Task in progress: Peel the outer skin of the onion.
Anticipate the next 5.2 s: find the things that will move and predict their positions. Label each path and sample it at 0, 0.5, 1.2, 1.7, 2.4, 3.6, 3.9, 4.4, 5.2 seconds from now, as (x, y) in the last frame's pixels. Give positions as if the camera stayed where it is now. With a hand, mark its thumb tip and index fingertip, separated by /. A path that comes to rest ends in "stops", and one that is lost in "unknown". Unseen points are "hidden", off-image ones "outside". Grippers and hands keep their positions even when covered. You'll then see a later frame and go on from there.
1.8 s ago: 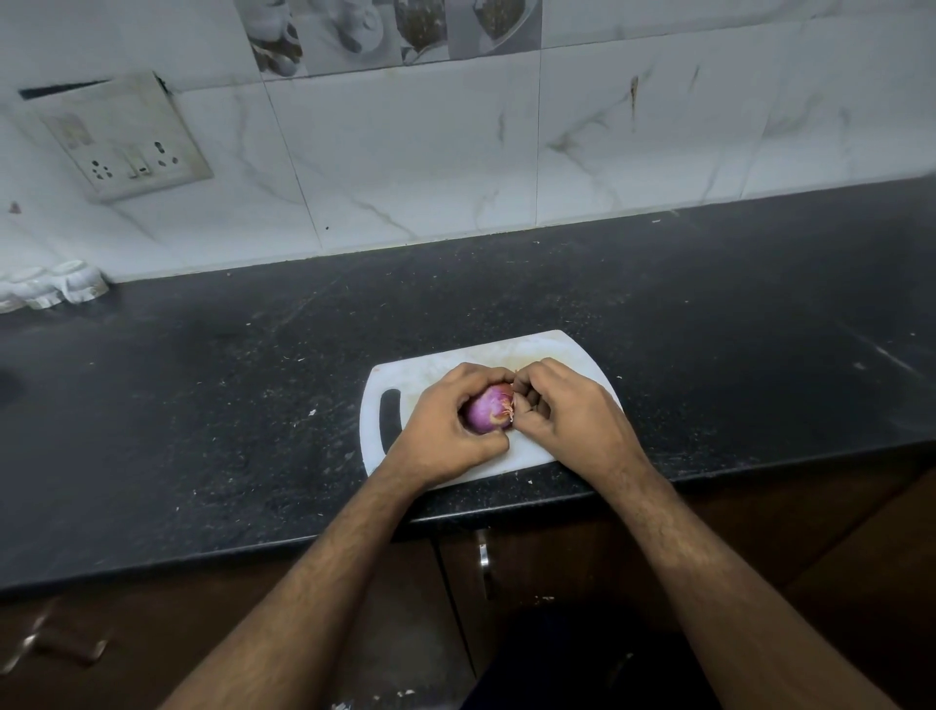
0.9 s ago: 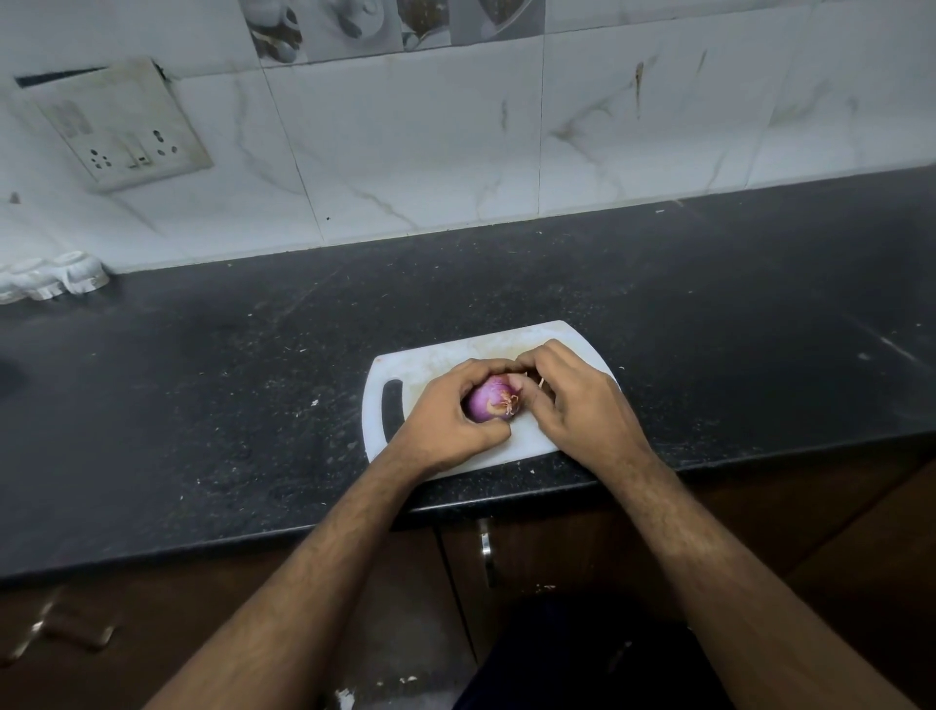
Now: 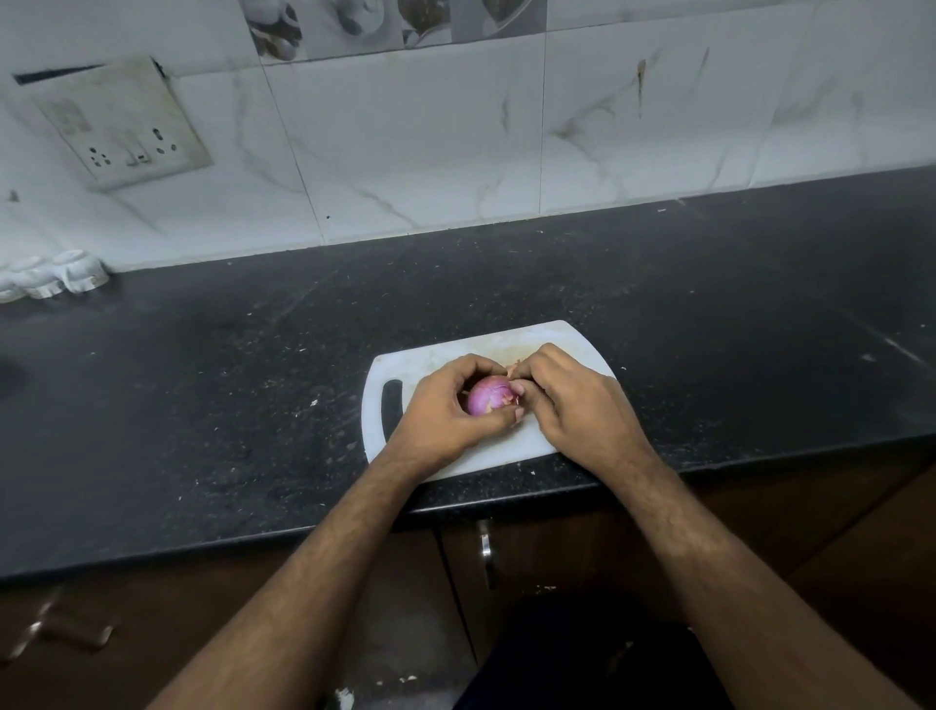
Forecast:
left hand: (521, 412)/(503, 377) (508, 423)/(513, 375) (505, 432)/(520, 377) (505, 418)/(490, 375) (514, 393)/(496, 355) (495, 376)/(513, 363) (490, 373)/(513, 363) (483, 367)/(500, 358) (479, 367)/(495, 350)
right hand: (517, 381)/(517, 379) (533, 385)/(524, 375) (592, 345)/(576, 345) (522, 367)/(518, 342) (521, 374)/(521, 368) (527, 377)/(517, 363) (514, 386)/(511, 366) (518, 389)/(510, 369) (537, 376)/(535, 375)

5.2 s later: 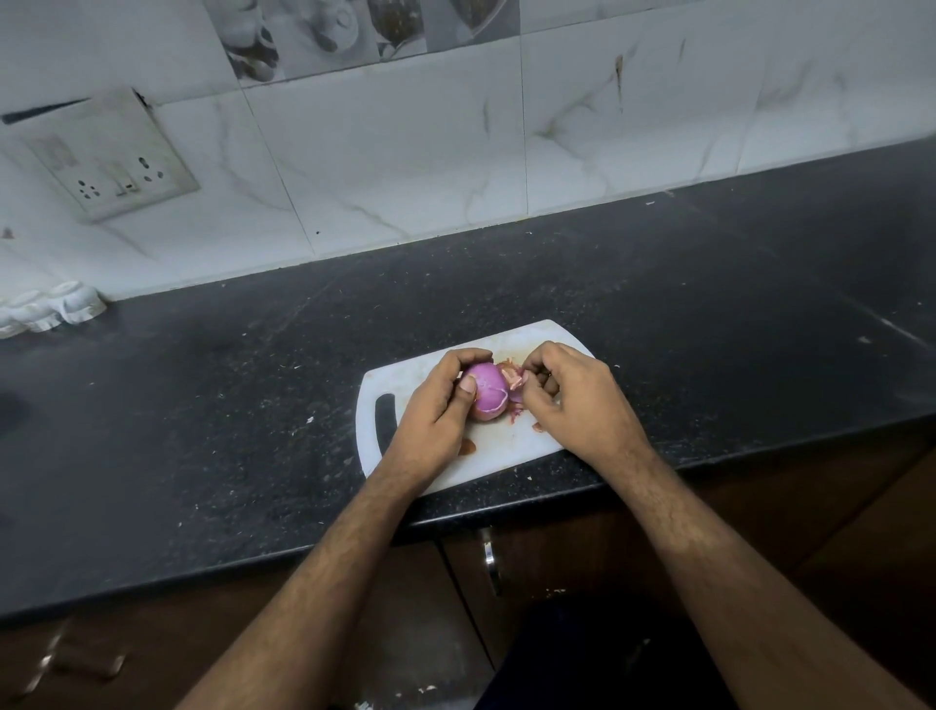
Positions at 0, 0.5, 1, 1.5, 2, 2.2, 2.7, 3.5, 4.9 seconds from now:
left hand: (470, 375)/(485, 356) (460, 382)/(486, 356) (483, 401)/(481, 379) (475, 403)/(478, 375) (501, 405)/(491, 370) (499, 408)/(489, 371) (498, 409)/(489, 371) (490, 406)/(480, 371) (463, 383)/(496, 381)
right hand: (529, 380)/(527, 379) (537, 376)/(538, 379) (537, 374)/(539, 376) (526, 376)/(532, 382) (498, 396)/(510, 389) (506, 399)/(511, 395) (502, 394)/(509, 397) (529, 373)/(540, 393) (502, 403)/(502, 400)

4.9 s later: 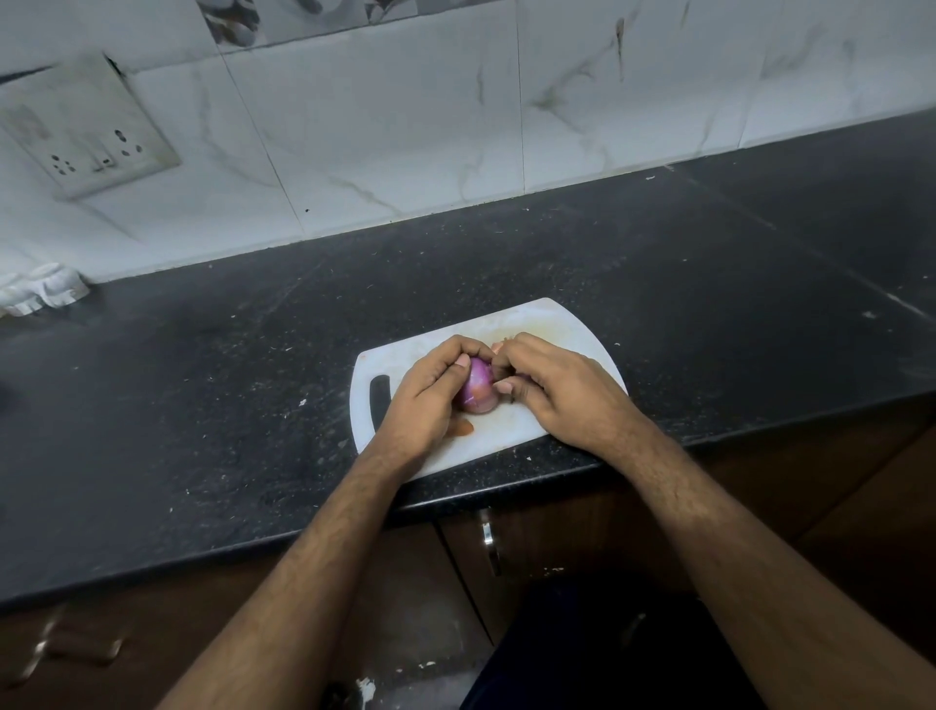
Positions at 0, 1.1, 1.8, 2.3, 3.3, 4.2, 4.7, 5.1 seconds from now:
right hand: (500, 382)/(500, 379) (491, 386)/(488, 368) (492, 381)/(492, 363) (500, 383)/(491, 376) (512, 380)/(494, 366) (492, 387)/(486, 375) (506, 375)/(495, 373) (530, 366)/(498, 343)

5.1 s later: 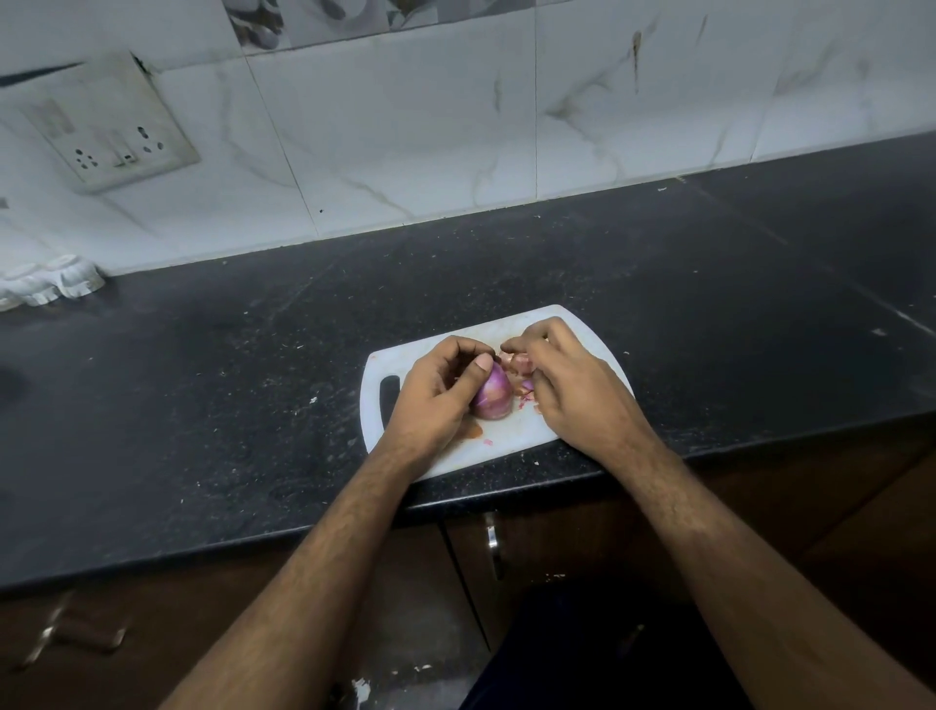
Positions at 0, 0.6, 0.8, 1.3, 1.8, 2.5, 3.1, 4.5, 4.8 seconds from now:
left hand: (484, 358)/(492, 358) (472, 353)/(489, 358) (503, 400)/(510, 351) (517, 401)/(504, 350) (515, 401)/(499, 351) (514, 402)/(504, 363) (515, 403)/(502, 368) (515, 401)/(493, 362) (512, 409)/(487, 367)
right hand: (540, 372)/(509, 348) (513, 382)/(505, 372) (517, 379)/(507, 373) (502, 389)/(516, 374) (521, 378)/(518, 378) (514, 378)/(519, 380) (526, 371)/(535, 380) (504, 379)/(511, 365) (516, 372)/(523, 374)

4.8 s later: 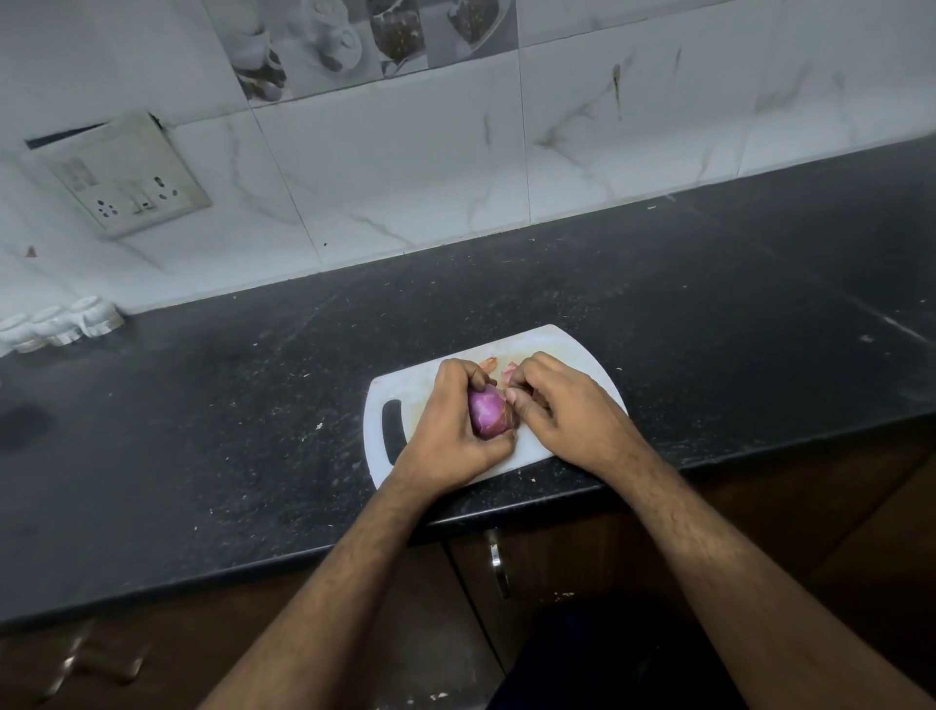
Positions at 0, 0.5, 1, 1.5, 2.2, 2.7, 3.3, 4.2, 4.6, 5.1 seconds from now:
red onion: (490, 410) (489, 408) (488, 403) (499, 395) (503, 394) (500, 396) (500, 395) (493, 392) (485, 388) (486, 389)
left hand: (508, 428)/(482, 388) (504, 429)/(482, 385) (513, 409)/(483, 377) (516, 410)/(492, 368) (514, 410)/(503, 363) (531, 432)/(504, 364) (521, 420)/(499, 361) (522, 416)/(487, 363) (515, 408)/(487, 372) (512, 410)/(489, 374)
right hand: (510, 392)/(517, 394) (520, 391)/(506, 375) (509, 393)/(494, 371) (522, 376)/(514, 389) (508, 401)/(502, 372) (512, 391)/(516, 382) (522, 377)/(521, 378) (531, 373)/(527, 376) (532, 371)/(513, 347) (512, 378)/(514, 383)

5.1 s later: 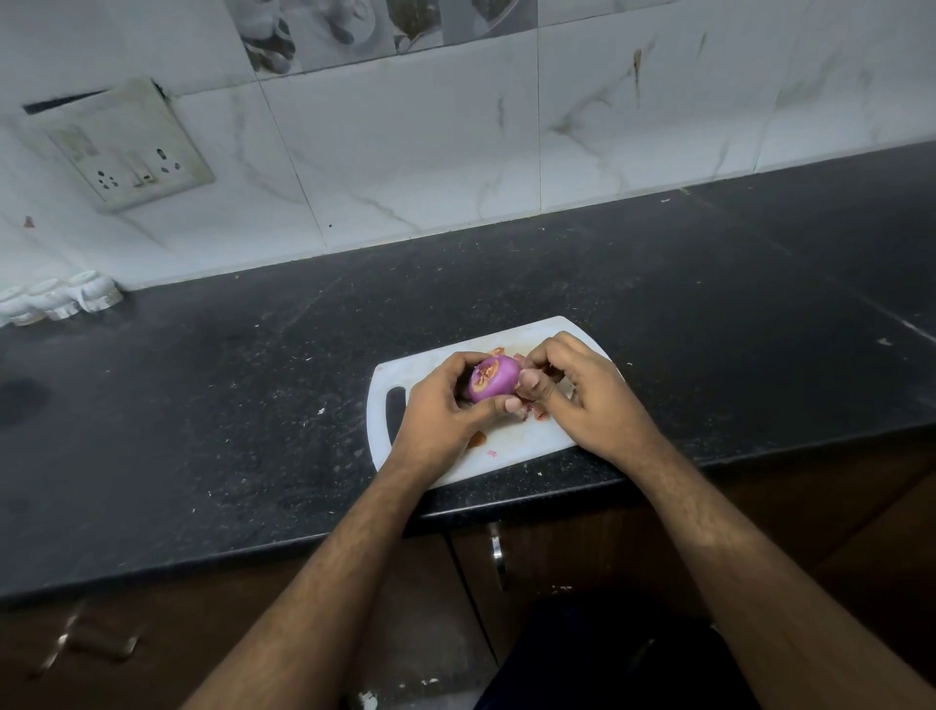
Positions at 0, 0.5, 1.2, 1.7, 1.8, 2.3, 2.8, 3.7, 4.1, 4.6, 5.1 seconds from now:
left hand: (520, 402)/(497, 364) (520, 417)/(492, 360) (505, 380)/(502, 357) (491, 368)/(496, 357) (485, 362)/(492, 353) (509, 378)/(497, 363) (514, 381)/(512, 355) (511, 412)/(503, 340) (504, 412)/(490, 358) (493, 402)/(484, 357) (512, 408)/(504, 363)
right hand: (522, 369)/(523, 375) (522, 387)/(526, 362) (548, 356)/(523, 354) (579, 367)/(523, 355) (575, 367)/(525, 354) (528, 365)/(520, 342) (532, 373)/(521, 352) (537, 370)/(530, 371) (542, 366)/(535, 365) (518, 386)/(525, 351) (514, 394)/(512, 383)

